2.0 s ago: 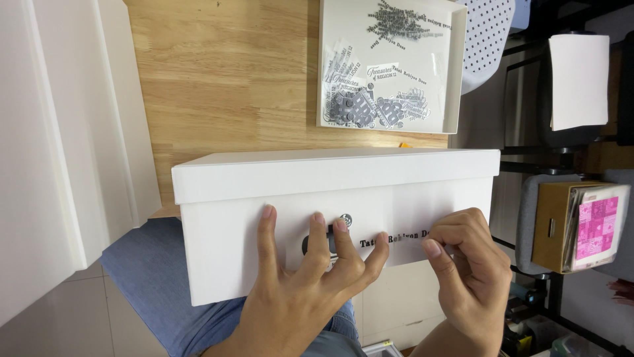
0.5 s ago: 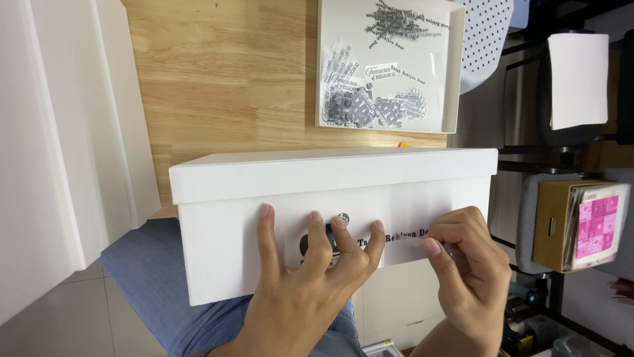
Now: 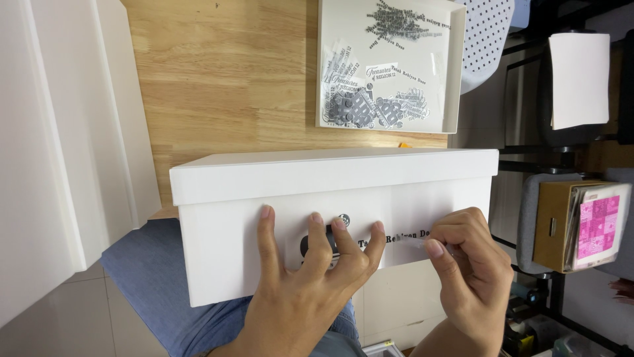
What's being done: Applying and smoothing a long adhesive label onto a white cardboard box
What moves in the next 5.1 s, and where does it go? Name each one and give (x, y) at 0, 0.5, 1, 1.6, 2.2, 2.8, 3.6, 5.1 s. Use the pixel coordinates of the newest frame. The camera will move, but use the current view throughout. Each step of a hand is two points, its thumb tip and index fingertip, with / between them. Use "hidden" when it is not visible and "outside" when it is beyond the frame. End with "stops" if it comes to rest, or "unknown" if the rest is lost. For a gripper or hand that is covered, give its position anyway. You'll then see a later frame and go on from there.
clear transfer film strip from the lettering label: (410, 238) (412, 239) (413, 240) (415, 241) (417, 241) (420, 242) stops
right hand: (432, 238)/(431, 255) (433, 238)/(432, 255) (436, 238)/(433, 256) (437, 239)/(434, 257) (437, 238)/(434, 257) (441, 242)/(437, 258) (443, 243)/(439, 260) (446, 244)/(442, 260)

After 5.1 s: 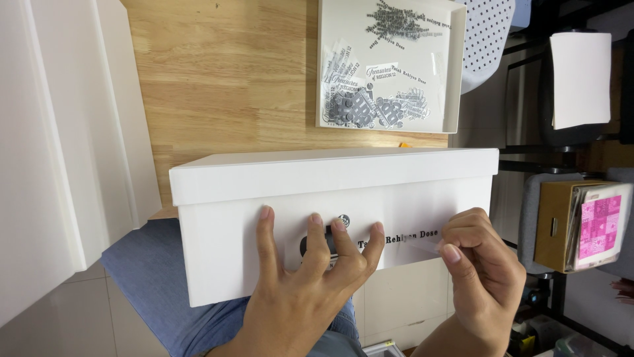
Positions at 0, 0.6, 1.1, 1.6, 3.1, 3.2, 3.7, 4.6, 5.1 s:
clear transfer film strip from the lettering label: (425, 243) (422, 240) (420, 241) (414, 241) (411, 237) stops
left hand: (339, 238)/(373, 221) (341, 239)/(372, 221) (342, 242)/(373, 220) (342, 239)/(372, 221) (344, 240)/(371, 220) (344, 240)/(372, 220) (346, 242)/(373, 220) (344, 243)/(377, 222) (364, 249)/(391, 230)
right hand: (447, 244)/(443, 260) (446, 239)/(434, 232) (447, 240)/(428, 234) (414, 249)/(431, 247) (419, 232)/(426, 230) stops

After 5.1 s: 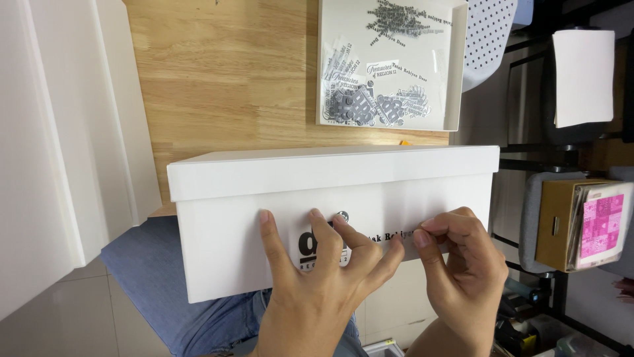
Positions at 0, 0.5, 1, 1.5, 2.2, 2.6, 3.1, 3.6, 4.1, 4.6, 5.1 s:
left hand: (363, 247)/(390, 229) (356, 244)/(392, 223) (352, 247)/(390, 218) (351, 246)/(390, 217) (354, 245)/(391, 216) (355, 245)/(392, 217) (352, 245)/(392, 217) (350, 243)/(393, 216) (349, 243)/(394, 217) (375, 258)/(396, 229) (385, 266)/(395, 243)

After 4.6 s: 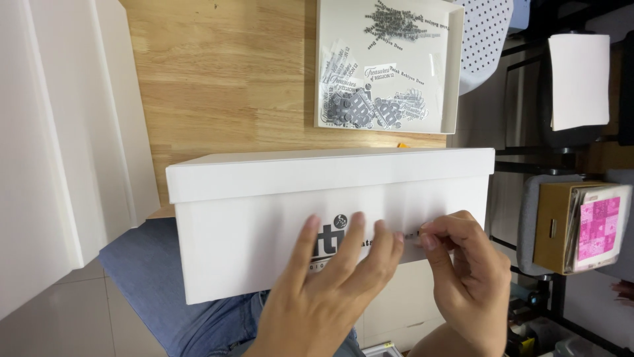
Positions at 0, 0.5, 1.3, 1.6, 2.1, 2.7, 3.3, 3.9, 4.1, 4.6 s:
left hand: (372, 258)/(393, 229) (382, 266)/(392, 243) stops
right hand: (429, 235)/(425, 233) (427, 235)/(419, 239) (428, 236)/(422, 238) (431, 236)/(423, 239) (433, 236)/(425, 242) (436, 236)/(427, 242) (437, 238)/(430, 244) stops

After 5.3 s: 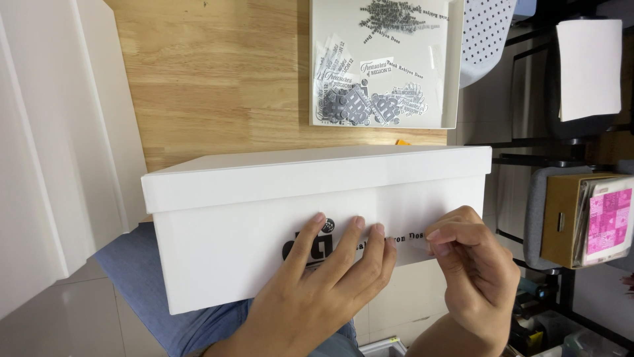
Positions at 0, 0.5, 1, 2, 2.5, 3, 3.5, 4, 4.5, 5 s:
right hand: (440, 237)/(435, 246) (441, 239)/(434, 246) (442, 239)/(436, 247) (446, 238)/(440, 247) (447, 238)/(442, 247) (448, 237)/(442, 247) stops

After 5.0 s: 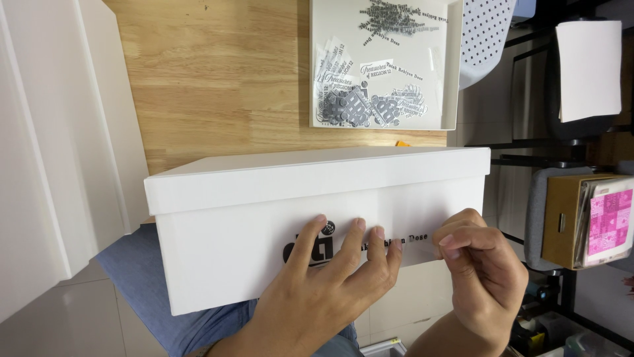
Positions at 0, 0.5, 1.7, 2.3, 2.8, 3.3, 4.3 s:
clear transfer film strip from the lettering label: (430, 243) (431, 243) (437, 242) (441, 243) (444, 238) (445, 243) (451, 242)
right hand: (451, 241)/(446, 250) (453, 241)/(447, 250) (459, 243)/(453, 249) (462, 242)/(456, 249) (462, 236)/(450, 244) (420, 231)/(437, 234) (428, 225)/(430, 239)

